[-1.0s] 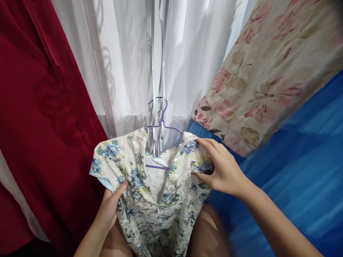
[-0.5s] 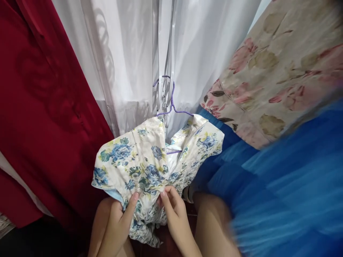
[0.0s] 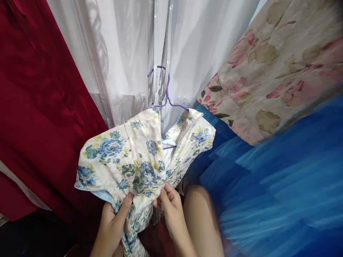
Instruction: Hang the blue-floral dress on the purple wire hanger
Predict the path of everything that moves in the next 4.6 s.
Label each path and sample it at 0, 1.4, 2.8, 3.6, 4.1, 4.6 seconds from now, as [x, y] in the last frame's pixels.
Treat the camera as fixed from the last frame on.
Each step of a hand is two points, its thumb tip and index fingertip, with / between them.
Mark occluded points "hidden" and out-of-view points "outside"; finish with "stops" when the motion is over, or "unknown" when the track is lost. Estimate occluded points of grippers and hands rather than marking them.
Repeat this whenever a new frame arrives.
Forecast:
white dress with blue floral print: [140, 168] [151, 159] [160, 165] [157, 159] [171, 152] [185, 169]
left hand: [129, 193]/[126, 183] [156, 203]/[161, 204] [160, 133]/[163, 134] [144, 124]/[150, 126] [125, 146]/[126, 154] [179, 163]/[184, 167]
right hand: [158, 186]/[157, 199] [171, 134]/[170, 145] [162, 132]/[165, 136] [164, 139]/[160, 147] [165, 163]/[167, 176] [183, 181]/[180, 166]

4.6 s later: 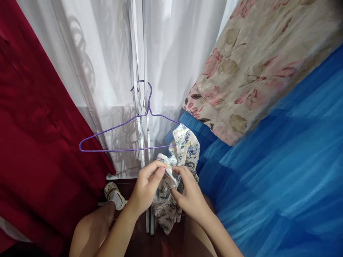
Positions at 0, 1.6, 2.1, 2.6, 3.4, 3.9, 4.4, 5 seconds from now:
white dress with blue floral print: [173, 175] [134, 179] [155, 167] [153, 178] hidden hidden [125, 182] [126, 172]
purple wire hanger: [142, 128] [142, 128] [142, 128] [148, 114] hidden hidden [135, 120] [135, 120]
left hand: [164, 169]/[169, 173] [117, 132]/[124, 126] [106, 131]/[108, 130] [90, 143]/[95, 145] unknown
right hand: [173, 187]/[169, 172] [168, 156]/[160, 149] [194, 138]/[198, 148] [202, 139]/[188, 139] unknown

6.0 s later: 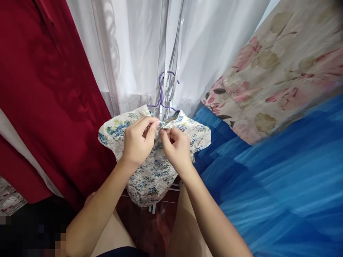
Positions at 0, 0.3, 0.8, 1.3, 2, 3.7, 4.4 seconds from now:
white dress with blue floral print: [153, 161] [147, 151] [169, 179] [192, 200] [160, 161] [113, 194] [160, 166]
purple wire hanger: [162, 105] [162, 105] [162, 105] [162, 105] [162, 105] [145, 149] [173, 108]
left hand: [158, 119]/[159, 121] [97, 112]/[102, 115] [164, 151]/[166, 152] unknown
right hand: [160, 133]/[163, 142] [153, 153]/[156, 160] [163, 180]/[160, 170] [203, 174]/[201, 178] [178, 119]/[178, 117] [181, 173]/[185, 147] [210, 149]/[210, 119]

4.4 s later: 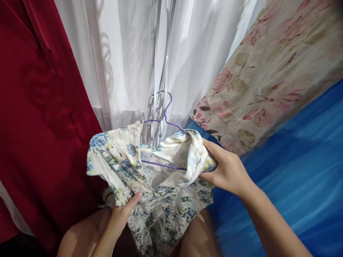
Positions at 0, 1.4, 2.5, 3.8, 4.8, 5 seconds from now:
white dress with blue floral print: [153, 189] [146, 179] [150, 178] [184, 196] [171, 212] [163, 216]
right hand: [201, 167]/[197, 137] [166, 193]/[163, 204] [162, 141]/[160, 149] unknown

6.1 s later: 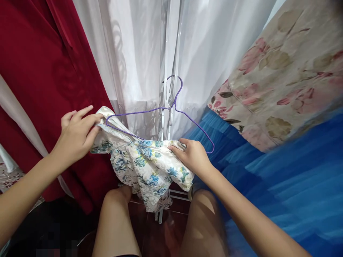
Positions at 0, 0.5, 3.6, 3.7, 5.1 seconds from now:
white dress with blue floral print: [147, 164] [159, 174] [146, 167] [148, 168] [158, 183]
purple wire hanger: [167, 118] [176, 116] [158, 115] stops
left hand: [99, 127]/[105, 122] [140, 121]/[140, 120] unknown
right hand: [170, 147]/[184, 153] [204, 146]/[217, 130] [164, 190]/[164, 198] [162, 184]/[163, 194] [166, 221]/[165, 236]

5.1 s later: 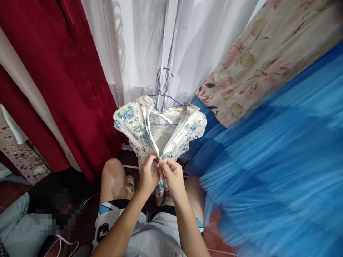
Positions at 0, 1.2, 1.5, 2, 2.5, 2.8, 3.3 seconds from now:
white dress with blue floral print: [155, 143] [154, 136] [159, 131] [158, 131] [160, 137] [158, 154] [182, 150]
left hand: [160, 164]/[160, 161] [155, 161]/[154, 165] [159, 161]/[160, 164] [151, 97]/[152, 101] [129, 120]/[129, 125] [163, 127]/[164, 130] [164, 163]/[164, 162]
right hand: [160, 160]/[160, 168] [161, 132]/[158, 139] [166, 101]/[161, 107] [161, 118]/[162, 126] [159, 144]/[162, 149] [160, 140]/[153, 144] [190, 126]/[194, 129]

